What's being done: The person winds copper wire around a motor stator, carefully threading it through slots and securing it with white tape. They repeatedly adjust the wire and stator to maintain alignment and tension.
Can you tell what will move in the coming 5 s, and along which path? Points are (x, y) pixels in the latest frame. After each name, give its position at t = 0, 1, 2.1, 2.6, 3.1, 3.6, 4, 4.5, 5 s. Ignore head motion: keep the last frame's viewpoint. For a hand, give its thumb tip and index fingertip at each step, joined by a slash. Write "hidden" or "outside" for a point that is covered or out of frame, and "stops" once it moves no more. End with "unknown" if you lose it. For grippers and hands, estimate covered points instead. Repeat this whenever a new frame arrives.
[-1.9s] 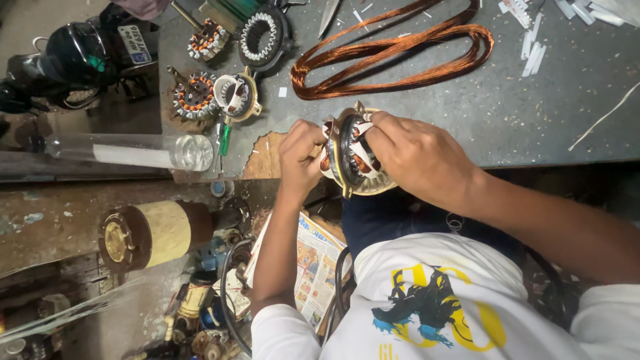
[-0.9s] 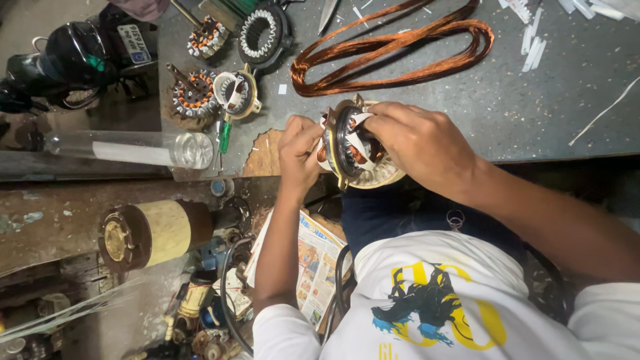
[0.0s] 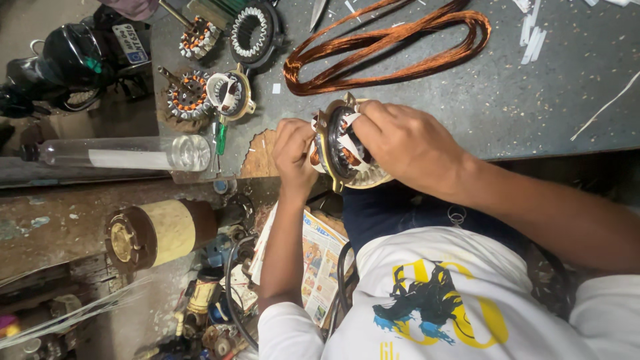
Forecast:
brass-rimmed motor stator with copper windings: (339, 145) (343, 145) (341, 144) (348, 129) (348, 129) (348, 129) (348, 129) (348, 129) (348, 138)
small white insulation strip: (538, 45) (538, 45) (538, 45) (538, 45) (543, 52) (472, 130) (417, 190) (410, 136) (371, 117)
left hand: (323, 136)/(317, 128) (327, 133)/(319, 137) (327, 132)/(316, 133) (290, 147)/(283, 142) (381, 223)/(369, 217) (432, 206)/(416, 177) (408, 196)/(406, 189) (285, 167)/(283, 163) (330, 133)/(328, 124)
right hand: (372, 137)/(367, 128) (373, 128)/(353, 95) (367, 119)/(344, 91) (515, 47)/(544, 10) (531, 71)/(555, 43) (501, 149)/(481, 142) (425, 198)/(424, 183) (414, 146)/(416, 139) (382, 130)/(376, 120)

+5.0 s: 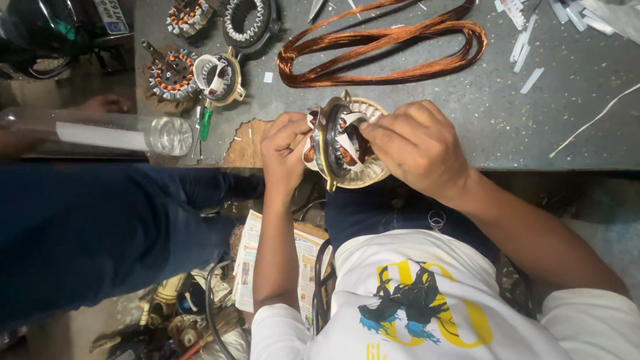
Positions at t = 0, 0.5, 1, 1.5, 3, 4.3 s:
brass-rimmed motor stator with copper windings: (334, 141) (335, 141) (338, 143) (339, 142) (354, 140) (369, 139)
left hand: (315, 133)/(313, 124) (317, 135)/(316, 123) (318, 134)/(317, 124) (321, 131)/(319, 123) (326, 148)/(325, 142) (349, 162)/(352, 143)
right hand: (370, 137)/(366, 127) (376, 137)/(368, 125) (370, 128)/(376, 109) (365, 124)/(367, 101) (392, 160)/(394, 156) (399, 142)/(389, 126)

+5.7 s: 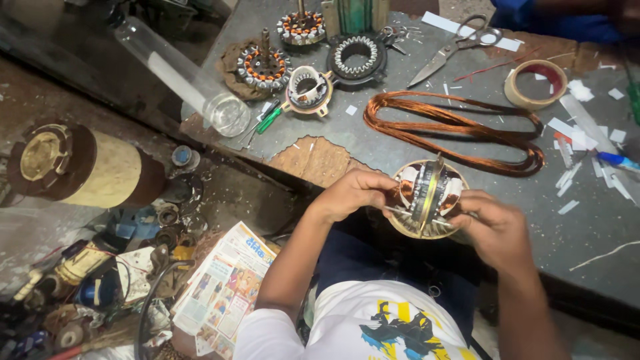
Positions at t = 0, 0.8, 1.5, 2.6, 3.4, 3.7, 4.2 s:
thin metal rod: (400, 211) (509, 237) (618, 224) stops
left hand: (382, 203)/(401, 190) (396, 210)/(410, 189) (392, 201)/(406, 191) (400, 202)/(408, 192) (405, 208)/(413, 192) (397, 201)/(407, 192) (398, 199)/(405, 191)
right hand: (450, 219)/(453, 204) (541, 235)/(547, 241) (460, 243)/(470, 207) (426, 236)/(442, 207) (446, 229)/(457, 202) (460, 226)/(457, 215) (452, 223)/(455, 212)

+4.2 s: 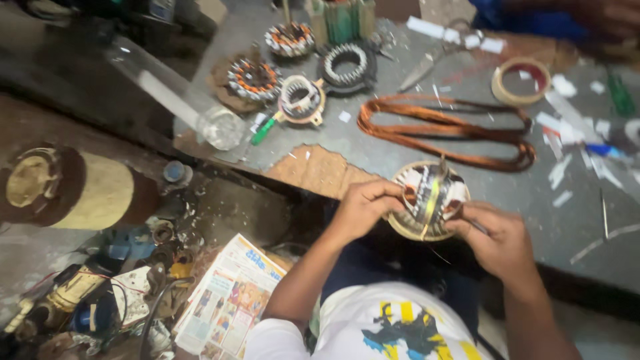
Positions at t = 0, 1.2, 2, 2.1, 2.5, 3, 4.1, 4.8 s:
left hand: (398, 204)/(404, 196) (432, 162)/(438, 157) (417, 225)/(407, 201) (418, 225)/(407, 202) (404, 221)/(406, 206) (404, 217)/(405, 203) (258, 262)/outside (385, 231)/(386, 196)
right hand: (452, 225)/(454, 214) (448, 164)/(444, 144) (449, 222)/(453, 210) (450, 218)/(453, 208) (456, 227)/(460, 219) (449, 218)/(452, 205) (448, 221)/(452, 211) (448, 205)/(442, 197)

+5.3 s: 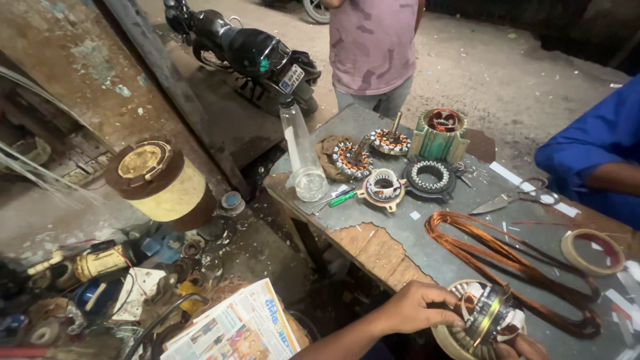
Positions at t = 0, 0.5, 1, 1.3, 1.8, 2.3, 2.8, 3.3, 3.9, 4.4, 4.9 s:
brass-rimmed motor stator with copper windings: (489, 316) (494, 317) (496, 314) (503, 319) (497, 320) (498, 322) (495, 319) (494, 317) (495, 321) stops
left hand: (456, 325)/(458, 314) (410, 259)/(422, 234) (399, 222)/(371, 163) (423, 250)/(455, 234) (463, 317)/(470, 288) (461, 327)/(466, 314) (460, 320)/(463, 306) (460, 317)/(464, 306) (449, 316)/(462, 307) (453, 318)/(460, 302) (452, 306)/(463, 301)
right hand: (498, 339)/(494, 325) (500, 336)/(501, 322) (503, 339)/(501, 323) (517, 343)/(518, 326) (525, 352)/(520, 334) (517, 346)/(518, 331) (511, 345)/(508, 327) (519, 348)/(517, 333) (507, 353)/(509, 333) (510, 353)/(512, 335) (522, 351)/(520, 344)

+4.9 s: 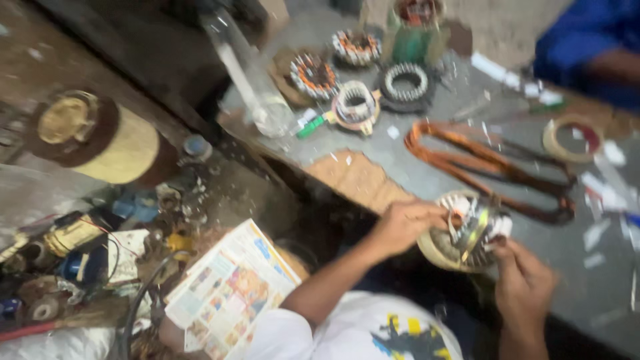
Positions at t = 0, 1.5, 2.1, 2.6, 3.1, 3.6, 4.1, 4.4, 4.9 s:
brass-rimmed motor stator with copper windings: (477, 228) (472, 217) (461, 222) (466, 224) (459, 221) (468, 222) (460, 219) (477, 221) (476, 224)
left hand: (434, 219)/(446, 212) (462, 262)/(446, 192) (443, 253)/(435, 181) (441, 252)/(430, 173) (442, 249)/(431, 172) stops
right hand: (502, 248)/(500, 241) (465, 248)/(491, 239) (501, 247)/(521, 230) (488, 238)/(512, 208) (508, 252)/(512, 237) (506, 251)/(500, 243) (523, 249)/(513, 234) (507, 226)/(516, 204) (504, 229)/(513, 210)

